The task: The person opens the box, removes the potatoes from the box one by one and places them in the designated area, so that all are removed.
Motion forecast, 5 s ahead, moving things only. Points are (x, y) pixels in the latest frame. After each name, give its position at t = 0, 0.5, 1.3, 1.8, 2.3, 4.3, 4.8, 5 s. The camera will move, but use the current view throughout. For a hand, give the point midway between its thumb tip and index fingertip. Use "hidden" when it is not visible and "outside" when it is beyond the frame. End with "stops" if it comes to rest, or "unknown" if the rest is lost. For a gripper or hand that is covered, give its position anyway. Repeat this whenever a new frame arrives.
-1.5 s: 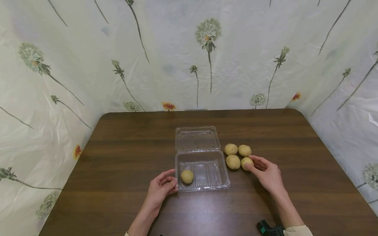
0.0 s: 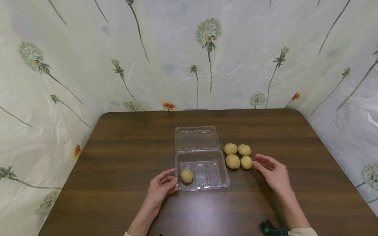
right hand: (260, 157) (258, 165) (246, 171) (236, 175) (232, 175) (202, 171) (195, 168) (194, 168)

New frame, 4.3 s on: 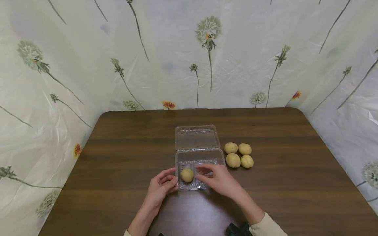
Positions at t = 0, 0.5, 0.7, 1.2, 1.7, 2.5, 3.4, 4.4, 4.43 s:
small yellow potato: (187, 175) (187, 175) (187, 176) (186, 177) (186, 178) (188, 175) (193, 176) (198, 175) (198, 175)
right hand: (202, 170) (195, 167) (194, 168) (191, 172) (191, 173) (193, 171) (198, 171) (202, 170) (203, 170)

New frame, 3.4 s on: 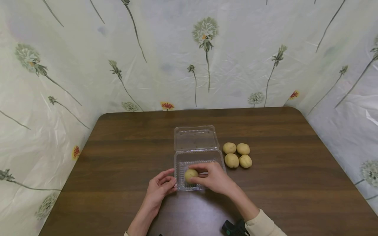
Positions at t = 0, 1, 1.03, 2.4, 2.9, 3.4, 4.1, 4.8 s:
small yellow potato: (191, 176) (196, 176) (196, 176) (201, 174) (203, 176) (205, 176) (210, 177) (215, 177)
right hand: (196, 172) (201, 170) (201, 170) (206, 170) (208, 171) (210, 172) (215, 172) (221, 172)

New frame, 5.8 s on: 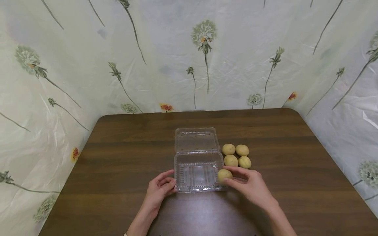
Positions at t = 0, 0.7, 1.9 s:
small yellow potato: (224, 176) (233, 177) (237, 177)
right hand: (231, 172) (239, 172) (241, 173)

